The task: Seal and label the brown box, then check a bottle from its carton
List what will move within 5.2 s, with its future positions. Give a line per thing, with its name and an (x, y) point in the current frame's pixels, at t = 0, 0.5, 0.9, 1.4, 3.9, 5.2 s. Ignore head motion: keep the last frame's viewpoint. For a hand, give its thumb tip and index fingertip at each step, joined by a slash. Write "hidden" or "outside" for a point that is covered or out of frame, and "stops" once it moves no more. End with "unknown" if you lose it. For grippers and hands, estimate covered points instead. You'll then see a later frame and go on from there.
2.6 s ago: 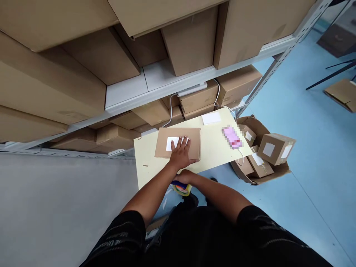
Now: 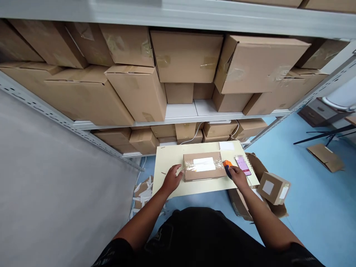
left hand: (182, 171)/(182, 165) (189, 156)/(189, 154) (202, 152)/(203, 149) (211, 146)/(213, 142) (226, 137)/(223, 139) (226, 141)/(226, 143)
right hand: (229, 167)/(228, 168) (228, 147)/(227, 149) (222, 147)/(223, 147) (222, 147)/(223, 148) (232, 147)/(232, 145) (228, 144)/(226, 144)

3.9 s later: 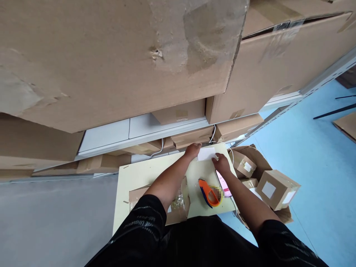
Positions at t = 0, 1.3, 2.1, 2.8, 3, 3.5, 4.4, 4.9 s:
white adhesive label: (206, 154) (202, 157) (190, 158) (175, 161) (164, 171) (88, 247) outside outside
left hand: (202, 148)/(201, 148) (200, 156)/(200, 158) (182, 164)/(182, 164) (171, 165)/(167, 170) (159, 178)/(155, 184) outside/(97, 251) outside outside
right hand: (213, 158)/(214, 154) (202, 160)/(201, 159) (204, 159)/(199, 150) (202, 162)/(199, 150) (187, 171)/(186, 165) (103, 257)/(83, 250) outside outside

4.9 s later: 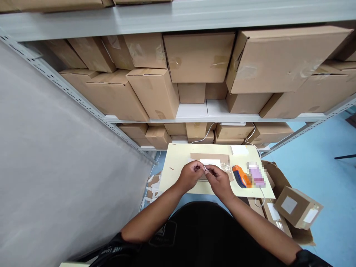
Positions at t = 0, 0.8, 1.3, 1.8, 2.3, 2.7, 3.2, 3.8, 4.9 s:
white adhesive label: (205, 168) (200, 165) (200, 165) (201, 165) (197, 171) (205, 169) (209, 166) stops
white label backing paper: hidden (157, 184) (134, 187) hidden hidden hidden hidden hidden hidden
left hand: (204, 169)/(204, 170) (150, 186)/(150, 188) (133, 188)/(131, 189) unknown
right hand: (206, 172)/(204, 168) (212, 162)/(214, 163) (210, 161)/(212, 161) (211, 164)/(214, 165) (202, 171)/(206, 173) (209, 170)/(212, 174) (213, 172)/(213, 177) (220, 168)/(219, 173) (222, 162)/(230, 157)

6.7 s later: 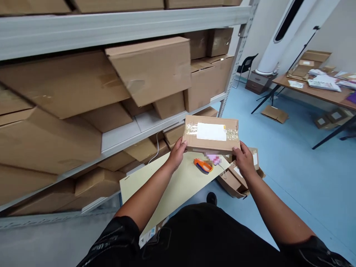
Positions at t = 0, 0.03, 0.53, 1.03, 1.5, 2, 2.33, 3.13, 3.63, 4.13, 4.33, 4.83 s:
brown cardboard box with white label: (211, 134) (215, 133) (251, 125) (250, 135) (236, 155) hidden hidden hidden hidden hidden hidden hidden
white adhesive label: (211, 132) (216, 130) (256, 118) (256, 128) (240, 150) hidden hidden hidden hidden hidden hidden hidden
left hand: (185, 140)/(187, 136) (191, 137)/(192, 133) (232, 117)/(232, 119) (238, 122)/(235, 123) (222, 129)/(222, 133) (192, 151)/(193, 153) (168, 176)/(171, 176) (156, 238)/(158, 235) outside outside outside outside
right hand: (234, 146)/(233, 139) (238, 145)/(237, 138) (269, 137)/(268, 134) (270, 143)/(271, 144) (261, 151)/(260, 152) (236, 155)/(235, 155) (209, 164)/(208, 165) (179, 181)/(179, 181) outside outside outside outside

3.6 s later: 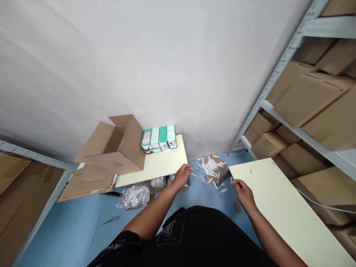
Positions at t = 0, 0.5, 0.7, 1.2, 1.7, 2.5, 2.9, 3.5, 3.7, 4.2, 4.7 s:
small white and green carton: (171, 136) (171, 136) (171, 136) (172, 134) (173, 134) (178, 139) (217, 152) (285, 194) (285, 198) (294, 198) (298, 202)
left hand: (192, 168)/(191, 167) (165, 152)/(164, 151) (166, 146)/(165, 144) (172, 139)/(170, 138) (171, 135)/(168, 137) (170, 139)/(170, 140) (203, 151)/(208, 150) (281, 208)/(290, 186) (283, 204)/(296, 193) (281, 193)/(297, 194) (294, 199)/(300, 202)
right hand: (233, 181)/(231, 182) (193, 153)/(194, 155) (188, 145)/(188, 147) (171, 137)/(173, 139) (172, 136)/(174, 138) (178, 136)/(178, 137) (219, 148)/(216, 148) (298, 193)/(288, 188) (294, 200)/(285, 195) (297, 208)/(291, 210) (301, 212)/(298, 208)

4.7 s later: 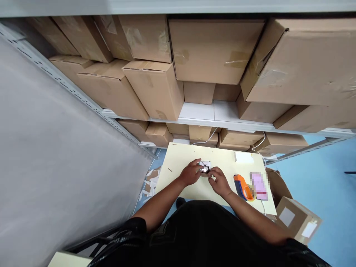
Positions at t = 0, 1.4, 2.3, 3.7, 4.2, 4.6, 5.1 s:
small white and green carton: (205, 168) (204, 166) (203, 171) (200, 173) (192, 177) stops
left hand: (201, 173)/(204, 170) (202, 169)/(202, 161) (203, 178)/(204, 160) (206, 172)/(204, 157) (204, 160)/(202, 151) (201, 161)/(200, 149) (204, 164)/(199, 154)
right hand: (210, 177)/(207, 176) (206, 167)/(207, 165) (204, 171)/(205, 163) (204, 157)/(207, 152) (207, 152)/(204, 147) (209, 150)/(206, 150) (207, 156)/(203, 156)

